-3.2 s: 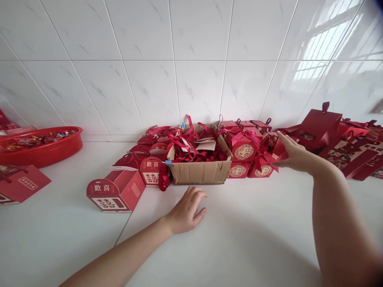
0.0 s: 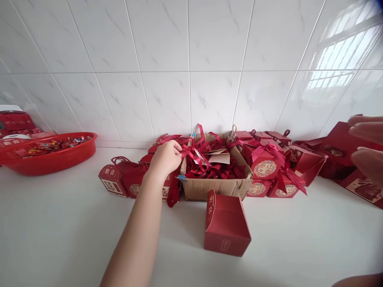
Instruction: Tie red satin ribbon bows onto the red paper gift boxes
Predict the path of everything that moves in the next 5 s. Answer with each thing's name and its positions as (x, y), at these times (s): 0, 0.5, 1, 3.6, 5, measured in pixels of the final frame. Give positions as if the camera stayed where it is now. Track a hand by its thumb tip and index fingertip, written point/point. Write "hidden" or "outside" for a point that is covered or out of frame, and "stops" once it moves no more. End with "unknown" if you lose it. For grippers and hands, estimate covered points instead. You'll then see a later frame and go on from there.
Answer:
red satin ribbon: (184, 153) (174, 192) (194, 193) (332, 198) (283, 230)
left hand: (182, 155)/(182, 151) (194, 166)/(196, 168) (202, 177)/(218, 176) outside/(211, 264) (241, 208)/(235, 208)

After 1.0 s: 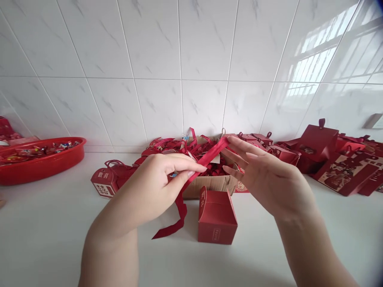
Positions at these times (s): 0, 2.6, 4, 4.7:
red satin ribbon: (187, 183) (300, 186) (262, 214) (261, 210)
left hand: (193, 170)/(206, 169) (209, 259)/(201, 239) (228, 199)/(223, 201) (225, 173)/(220, 181)
right hand: (247, 153)/(233, 138) (345, 138)/(351, 131) (235, 194)/(234, 194) (235, 190)/(231, 190)

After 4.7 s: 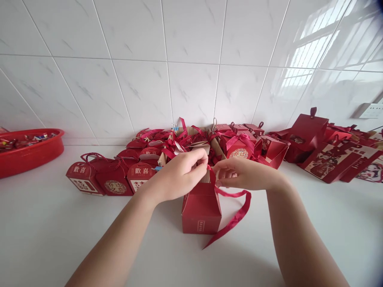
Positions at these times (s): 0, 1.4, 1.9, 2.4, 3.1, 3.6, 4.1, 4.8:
red gift box with rounded flaps: (201, 209) (198, 212) (195, 212) (196, 215) (198, 216) (198, 214) (196, 214) (193, 217)
red satin ribbon: (242, 203) hidden (218, 213) (221, 216) (222, 213) (186, 188) (173, 182) (197, 190)
left hand: (206, 165)/(201, 174) (185, 202)/(174, 205) (185, 189)/(169, 198) (182, 191)/(172, 204) (180, 189)/(173, 196) (145, 129)/(149, 135) (109, 114)/(106, 120) (147, 124)/(146, 134)

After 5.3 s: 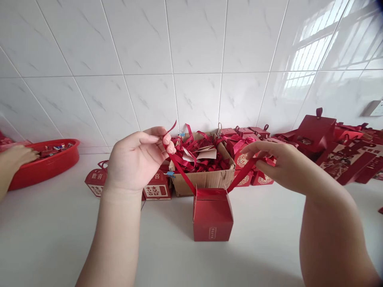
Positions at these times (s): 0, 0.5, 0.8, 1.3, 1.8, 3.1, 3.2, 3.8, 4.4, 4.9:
left hand: (157, 139)/(160, 135) (169, 143)/(172, 135) (181, 148)/(181, 151) (183, 148)/(183, 149) (186, 147)/(190, 141) (199, 153)/(189, 143) (198, 153)/(188, 144) (189, 145)/(184, 134) (180, 137)/(169, 137) (183, 138)/(178, 122)
right hand: (257, 161)/(243, 156) (254, 146)/(251, 151) (263, 136)/(257, 138) (257, 134)/(260, 124) (253, 133)/(262, 117) (253, 136)/(255, 121) (253, 135)/(255, 120) (253, 136)/(255, 122) (246, 139)/(248, 127) (245, 140)/(246, 130)

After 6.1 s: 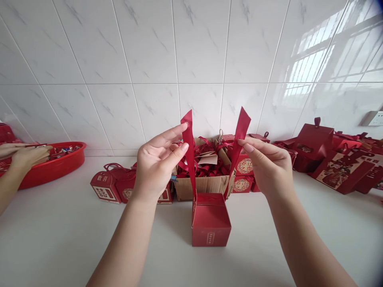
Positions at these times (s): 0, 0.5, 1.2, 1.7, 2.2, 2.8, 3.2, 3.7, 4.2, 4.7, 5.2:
red satin ribbon: (211, 199) (211, 199) (211, 195) (208, 198) (211, 203) (217, 156) (217, 158) (217, 162) (218, 168) (211, 175) (210, 169)
left hand: (190, 147)/(184, 125) (192, 147)/(186, 125) (186, 143)/(179, 125) (186, 145)/(180, 124) (193, 151)/(190, 130) (214, 158)/(208, 141) (215, 158)/(211, 149) (218, 162)/(212, 153) (217, 171)/(222, 167) (209, 170)/(202, 181) (209, 175)/(196, 188)
right hand: (246, 147)/(246, 141) (246, 146)/(246, 140) (249, 141)/(248, 135) (253, 142)/(253, 138) (251, 147)/(251, 143) (223, 166)/(227, 156) (225, 167)/(224, 162) (221, 168)/(220, 169) (224, 166)/(220, 163) (228, 169)/(215, 177) (224, 172)/(211, 169)

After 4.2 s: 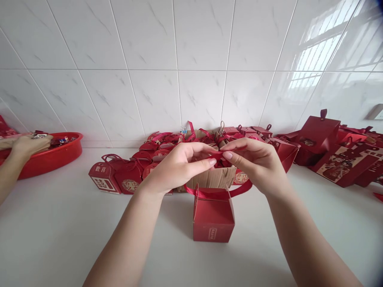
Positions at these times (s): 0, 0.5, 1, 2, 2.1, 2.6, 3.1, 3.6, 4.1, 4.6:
red satin ribbon: (220, 158) (212, 166) (212, 159) (213, 191) (210, 193) (211, 199) (211, 200) (216, 201) stops
left hand: (219, 161)/(224, 157) (211, 161)/(203, 172) (210, 165)/(197, 179) (143, 206)/(150, 188) (138, 224)/(149, 210) (136, 244)/(145, 232) (184, 200)/(182, 196) (200, 209)/(198, 194) stops
right hand: (227, 156)/(222, 152) (230, 160)/(217, 168) (226, 162)/(212, 159) (273, 184)/(270, 192) (271, 198)/(269, 208) (281, 216)/(285, 227) (237, 185)/(232, 200) (232, 198)/(236, 213) (229, 202)/(238, 216) (230, 204)/(248, 214)

